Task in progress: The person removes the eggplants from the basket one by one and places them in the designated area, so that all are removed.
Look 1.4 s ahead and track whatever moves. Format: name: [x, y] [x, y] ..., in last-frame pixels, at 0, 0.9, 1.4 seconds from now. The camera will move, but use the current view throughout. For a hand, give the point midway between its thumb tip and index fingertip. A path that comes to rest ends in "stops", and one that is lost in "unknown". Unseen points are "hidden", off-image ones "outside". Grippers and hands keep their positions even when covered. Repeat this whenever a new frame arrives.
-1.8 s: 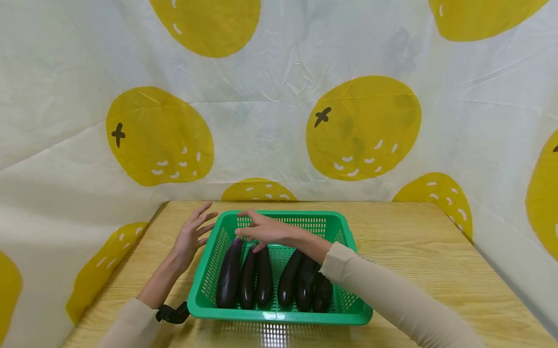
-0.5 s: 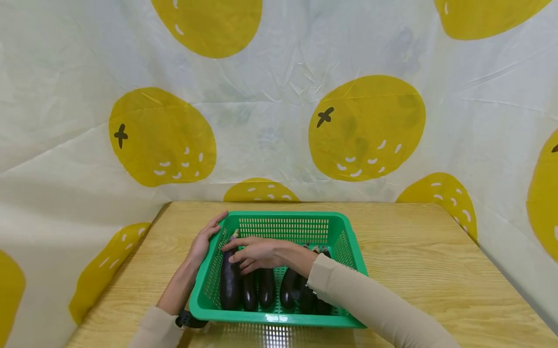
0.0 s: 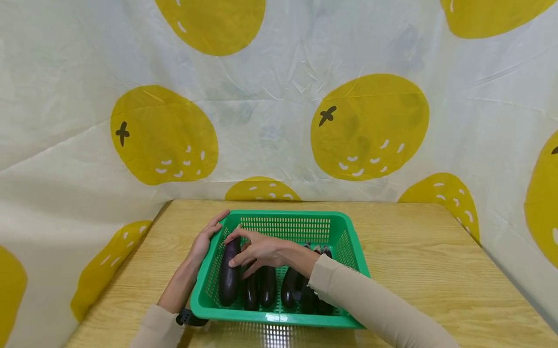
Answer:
dark purple eggplant: [229, 271] [250, 239] [276, 220]
right hand: [232, 254] [249, 221] [275, 202]

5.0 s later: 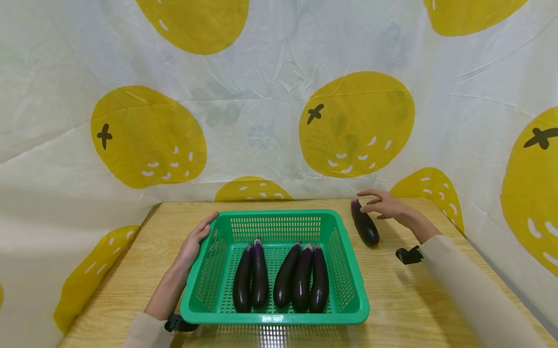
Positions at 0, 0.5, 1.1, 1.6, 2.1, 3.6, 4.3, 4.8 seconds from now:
dark purple eggplant: [242, 280] [242, 280] [242, 280] [242, 280] [242, 280] [237, 279] [247, 258] [262, 244]
right hand: [365, 203] [344, 181] [277, 205] [246, 245] [241, 261] [237, 272] [248, 252] [265, 238]

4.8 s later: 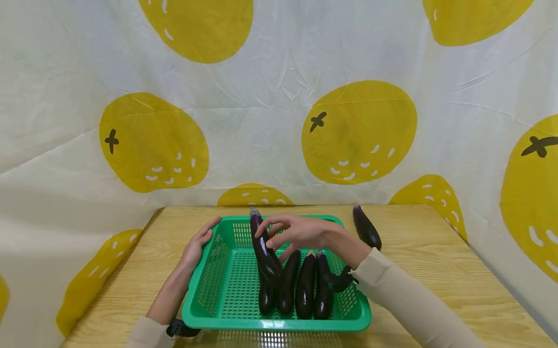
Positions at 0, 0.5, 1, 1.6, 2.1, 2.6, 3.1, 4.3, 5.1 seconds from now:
dark purple eggplant: [264, 248] [287, 229] [320, 210] [365, 203] [383, 214] [386, 222] [385, 229] stops
right hand: [267, 242] [291, 223] [327, 208] [369, 199] [385, 210] [386, 217] [386, 223] [386, 223] [383, 206]

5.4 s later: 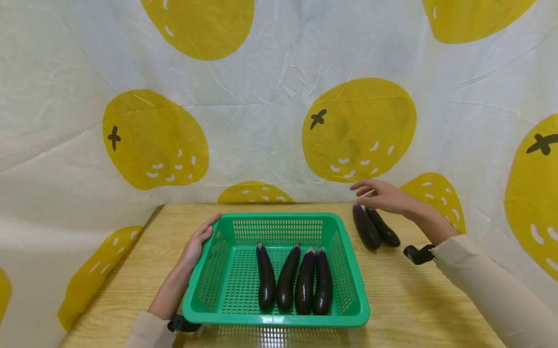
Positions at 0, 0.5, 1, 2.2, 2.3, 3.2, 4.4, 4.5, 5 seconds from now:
dark purple eggplant: [266, 277] [266, 277] [266, 277] [267, 278] [267, 278] [265, 265] [310, 212] [319, 207] [363, 197]
right hand: [359, 196] [311, 198] [275, 225] [260, 272] [261, 272] [262, 259] [310, 207] [320, 202] [366, 190]

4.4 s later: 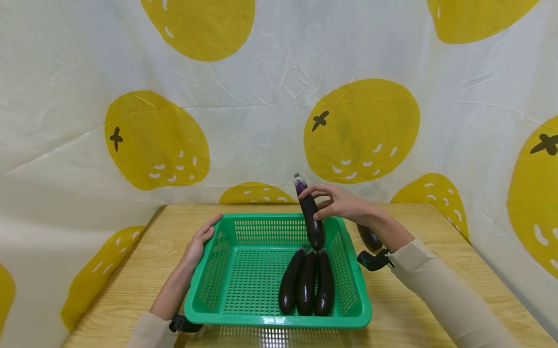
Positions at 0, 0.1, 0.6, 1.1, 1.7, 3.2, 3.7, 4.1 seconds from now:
dark purple eggplant: [311, 214] [320, 209] [365, 199] [398, 205] [403, 218] [396, 225] stops
right hand: [311, 208] [320, 203] [367, 192] [399, 199] [407, 213] [402, 220] [398, 210] [375, 195]

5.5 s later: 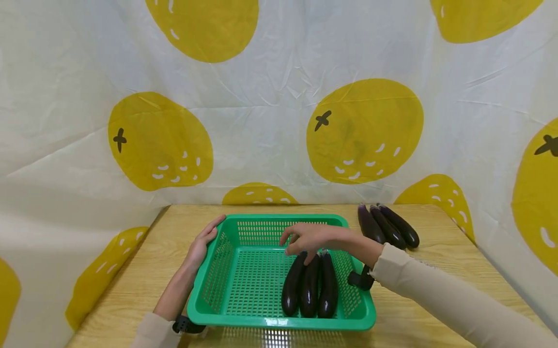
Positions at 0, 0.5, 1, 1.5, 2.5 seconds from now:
dark purple eggplant: [292, 282] [287, 281] [279, 278] [280, 277] [289, 258]
right hand: [288, 252] [282, 267] [276, 273] [279, 275] [278, 256]

